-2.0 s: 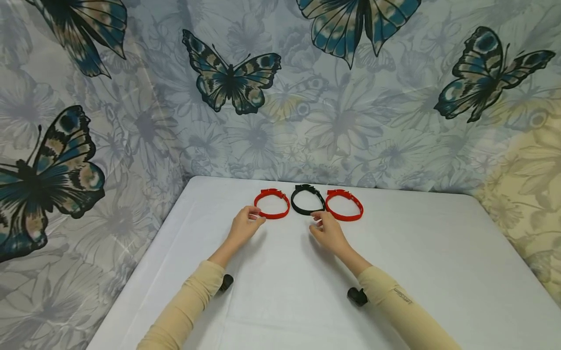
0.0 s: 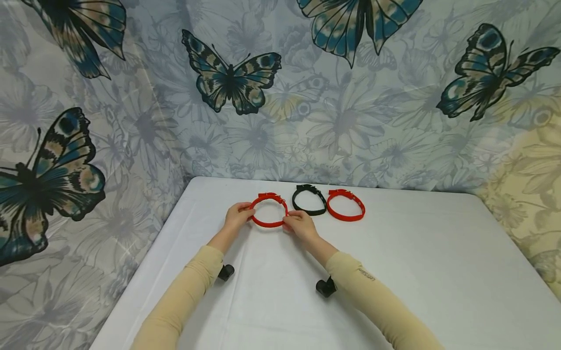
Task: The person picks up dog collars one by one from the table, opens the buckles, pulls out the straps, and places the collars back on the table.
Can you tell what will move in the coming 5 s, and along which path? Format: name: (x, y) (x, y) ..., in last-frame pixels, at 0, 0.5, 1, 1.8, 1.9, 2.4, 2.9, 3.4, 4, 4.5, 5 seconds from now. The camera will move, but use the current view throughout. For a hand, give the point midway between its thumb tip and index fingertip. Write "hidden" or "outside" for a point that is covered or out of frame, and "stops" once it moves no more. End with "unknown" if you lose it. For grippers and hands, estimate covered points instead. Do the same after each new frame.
red dog collar: (269, 225) (292, 252) (308, 272) (311, 281) stops
left hand: (261, 207) (281, 232) (294, 252) (297, 265) (297, 266) (297, 268) (297, 269) (298, 268) (299, 268) stops
right hand: (293, 216) (318, 235) (335, 253) (340, 269) (340, 270) (339, 274) (340, 272) (341, 272) (340, 269) stops

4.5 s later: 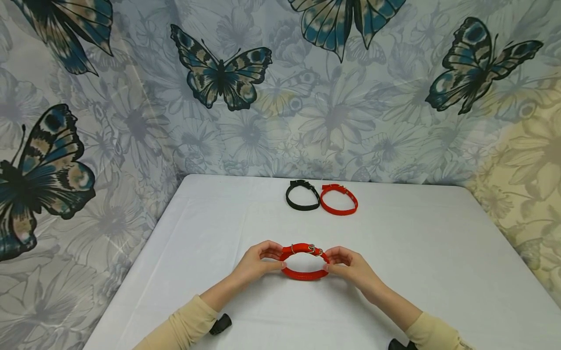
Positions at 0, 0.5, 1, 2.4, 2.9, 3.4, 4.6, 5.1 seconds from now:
left hand: (293, 259) (293, 258) (297, 256) (301, 254) (303, 255) (308, 255) (312, 256) (313, 258)
right hand: (331, 262) (330, 260) (329, 259) (323, 255) (320, 255) (321, 255) (318, 257) (315, 258)

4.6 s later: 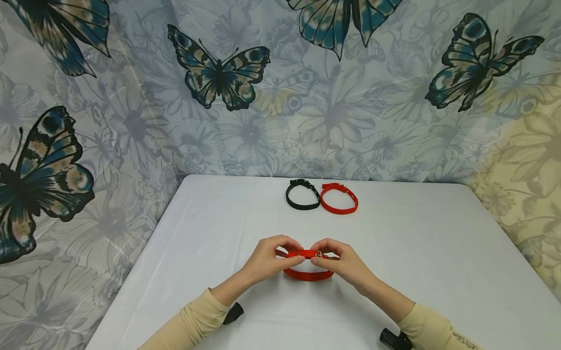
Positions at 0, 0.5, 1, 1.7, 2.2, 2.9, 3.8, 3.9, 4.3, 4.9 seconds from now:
right hand: (318, 256) (315, 257) (314, 256) (316, 255) (315, 255) (311, 254) (311, 252) (312, 252) (315, 246) (315, 242)

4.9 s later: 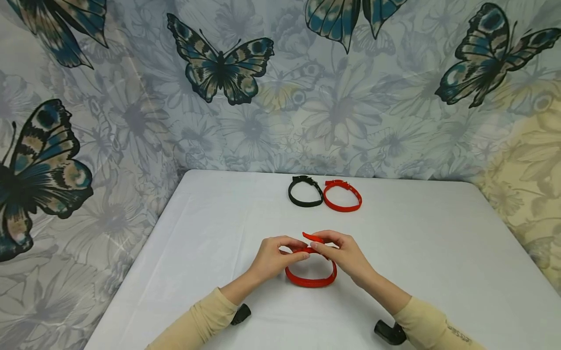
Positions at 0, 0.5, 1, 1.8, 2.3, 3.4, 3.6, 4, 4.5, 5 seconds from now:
red dog collar: (310, 283) (306, 287) (302, 292) (296, 295) (298, 298) (301, 299) (301, 299) (299, 299) (302, 300) (303, 300)
right hand: (319, 242) (327, 235) (325, 236) (321, 238) (321, 238) (320, 239) (322, 245) (323, 267) (322, 263) (322, 260)

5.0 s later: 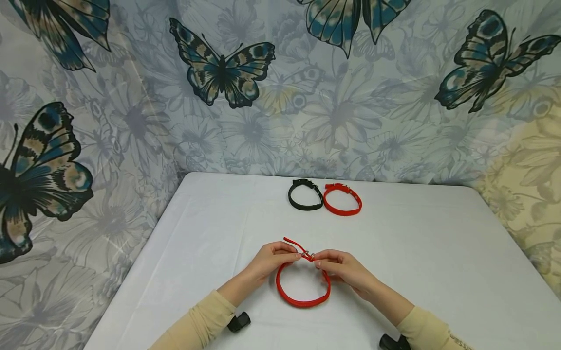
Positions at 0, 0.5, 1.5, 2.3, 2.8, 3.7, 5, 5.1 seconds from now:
red dog collar: (303, 304) (306, 303) (307, 303) (309, 305) (312, 309) (314, 312) stops
left hand: (306, 256) (304, 254) (305, 255) (305, 255) (304, 256) (306, 260) (295, 254) (293, 253)
right hand: (322, 263) (323, 260) (320, 258) (320, 257) (322, 255) (319, 256) (336, 253) (339, 250)

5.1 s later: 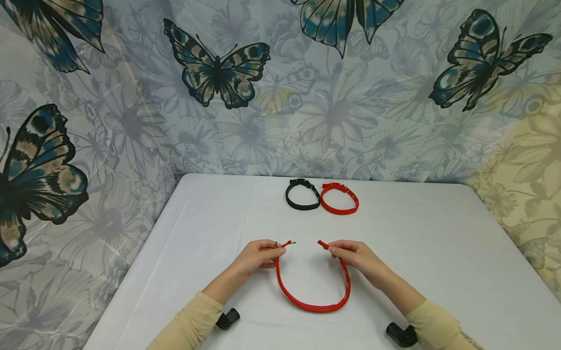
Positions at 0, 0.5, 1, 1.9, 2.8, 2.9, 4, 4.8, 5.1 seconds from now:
red dog collar: (315, 308) (312, 280) (313, 242) (311, 227) stops
left hand: (291, 253) (274, 234) (265, 216) (265, 211) (264, 209) (264, 208) (292, 192) stops
right hand: (336, 249) (364, 230) (383, 221) (381, 215) (378, 216) (378, 215) (331, 208) (327, 206) (326, 206)

